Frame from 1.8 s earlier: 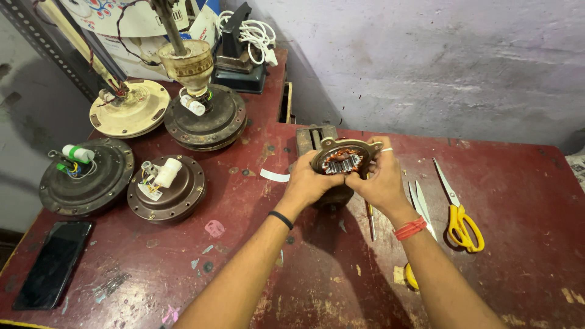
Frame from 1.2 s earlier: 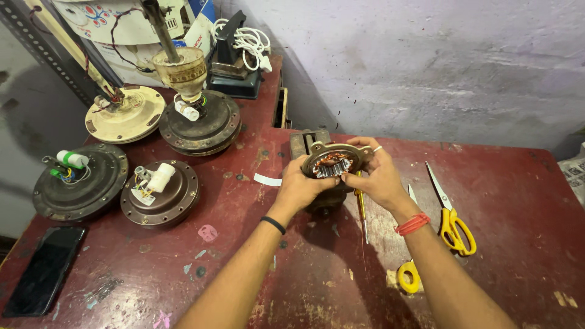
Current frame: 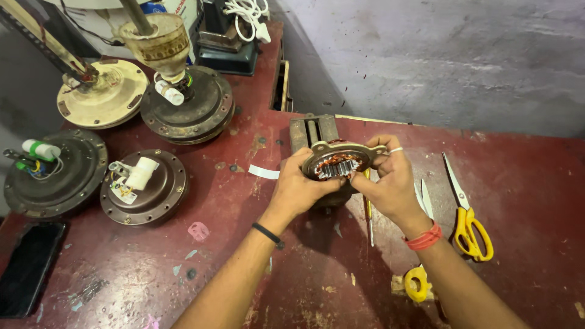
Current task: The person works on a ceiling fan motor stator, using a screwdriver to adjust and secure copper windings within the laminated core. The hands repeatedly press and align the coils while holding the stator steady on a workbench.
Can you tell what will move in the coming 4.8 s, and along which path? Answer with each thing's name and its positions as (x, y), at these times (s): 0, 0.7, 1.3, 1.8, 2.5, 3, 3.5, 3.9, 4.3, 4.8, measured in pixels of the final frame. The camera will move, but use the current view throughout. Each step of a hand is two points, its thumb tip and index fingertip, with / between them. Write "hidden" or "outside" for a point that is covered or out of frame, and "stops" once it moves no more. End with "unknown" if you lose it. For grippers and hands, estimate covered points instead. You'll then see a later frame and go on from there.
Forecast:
left hand: (340, 182)/(335, 161) (342, 182)/(335, 164) (342, 184)/(334, 164) (346, 180)/(334, 148) (346, 174)/(338, 151) (348, 178)/(338, 155) (345, 179)/(338, 157) (315, 185)/(296, 167) (338, 212)/(342, 182) (330, 176)/(324, 139)
right hand: (353, 175)/(366, 146) (356, 183)/(348, 158) (354, 181)/(346, 158) (352, 179)/(352, 159) (354, 170)/(355, 155) (382, 274)/(379, 273) outside (356, 205)/(373, 194) (362, 192)/(367, 193) (365, 189)/(369, 197)

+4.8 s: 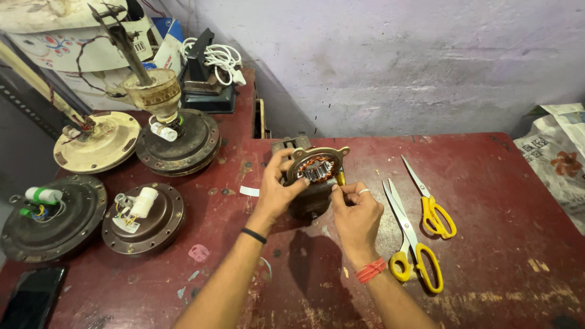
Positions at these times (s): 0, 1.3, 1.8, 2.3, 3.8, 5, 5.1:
yellow-handled screwdriver: (342, 180) (394, 235) (360, 233) (364, 231) (352, 232) (359, 222) (356, 222)
left hand: (307, 181)/(297, 152) (321, 180)/(314, 158) (320, 180)/(314, 160) stops
right hand: (336, 185)/(341, 192) (350, 196)/(354, 191) (333, 197)/(337, 192) (333, 193)/(338, 192) (328, 187)/(332, 188) (332, 187)/(337, 184) (330, 187)/(335, 185)

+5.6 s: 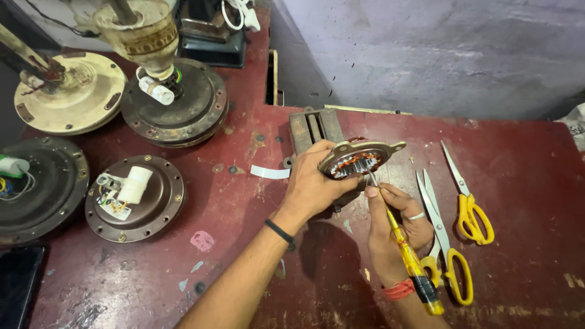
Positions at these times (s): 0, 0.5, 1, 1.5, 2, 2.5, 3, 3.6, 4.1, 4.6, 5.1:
yellow-handled screwdriver: (404, 247) (402, 251) (393, 258) (410, 257) (406, 257) (427, 256) (421, 240) (404, 248) (397, 245) (387, 246) (490, 253)
right hand: (372, 194)/(379, 194) (375, 201)/(383, 199) (375, 209)/(383, 211) (380, 206)/(387, 207) (381, 204)/(385, 205) (388, 207)/(393, 209) (380, 200)/(382, 203) (375, 202)/(379, 203) (375, 200)/(377, 202) (370, 202)/(374, 203) (439, 215)/(439, 216)

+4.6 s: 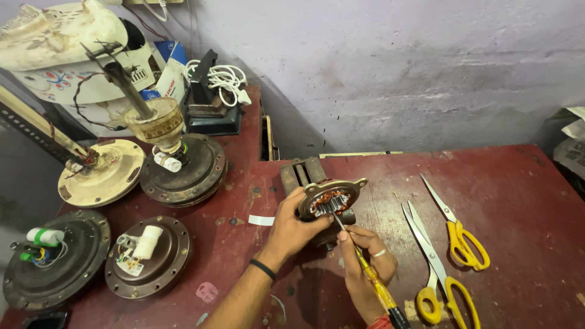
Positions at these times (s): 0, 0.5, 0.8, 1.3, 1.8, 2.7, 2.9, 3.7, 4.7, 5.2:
yellow-handled screwdriver: (373, 277) (474, 275) (383, 236) (371, 251) (369, 268) stops
left hand: (329, 220)/(326, 194) (333, 213)/(324, 189) (335, 213)/(322, 188) (335, 215)/(321, 188) (331, 210)/(321, 190) (333, 212)/(321, 188) (334, 210)/(322, 189) (334, 216)/(325, 194) (345, 268)/(351, 231) (337, 274)/(351, 229)
right hand: (343, 235)/(347, 235) (415, 240)/(416, 242) (385, 250)/(395, 248) (371, 257)/(388, 260) (341, 212)/(347, 171) (343, 212)/(348, 182) (341, 207)/(346, 180) outside (355, 269)/(356, 265) (370, 280)/(370, 274)

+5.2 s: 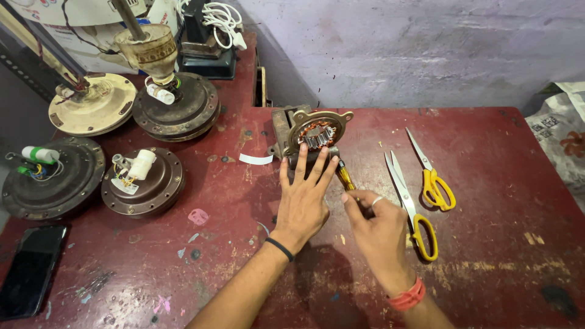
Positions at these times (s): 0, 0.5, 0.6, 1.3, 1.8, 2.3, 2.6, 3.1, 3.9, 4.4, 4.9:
left hand: (319, 197)/(335, 156) (307, 167)/(286, 140) (315, 151)/(285, 122) (325, 147)/(316, 124) (322, 145)/(316, 126) (324, 145)/(317, 128) (324, 146)/(317, 128) (325, 145)/(316, 124) (317, 141)/(313, 123) (292, 143)/(309, 129) (296, 145)/(314, 135)
right hand: (347, 199)/(348, 195) (344, 174)/(347, 163) (345, 173)/(347, 165) (326, 164)/(333, 151) (341, 176)/(342, 177) (375, 294)/(378, 287) (333, 178)/(341, 167) (335, 186)/(337, 181) (323, 140)/(329, 132) (325, 140)/(329, 141) (318, 146)/(322, 139)

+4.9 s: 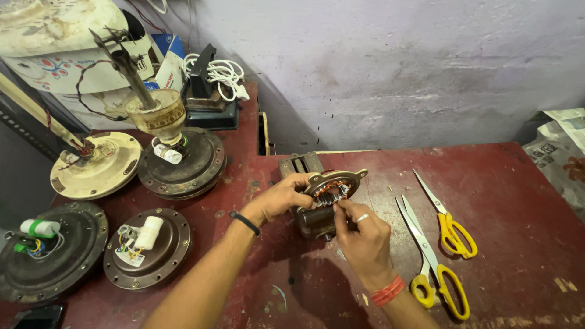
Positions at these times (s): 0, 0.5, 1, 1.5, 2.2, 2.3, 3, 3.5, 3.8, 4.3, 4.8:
left hand: (312, 206)/(329, 193) (325, 216)/(324, 189) (339, 206)/(331, 183) (336, 207)/(330, 183) (336, 207)/(325, 187) (337, 207)/(324, 187) (339, 205)/(327, 188) (339, 206)/(330, 185) (339, 202)/(327, 184) (339, 206)/(327, 183) (336, 208)/(330, 188)
right hand: (337, 208)/(340, 200) (335, 213)/(337, 202) (345, 209)/(347, 206) (346, 208)/(347, 208) (348, 202)/(349, 209) (349, 204)/(350, 210) (342, 199)/(354, 174) (345, 200)/(355, 172) (344, 199)/(350, 161) (345, 203)/(344, 173) (345, 207)/(348, 179)

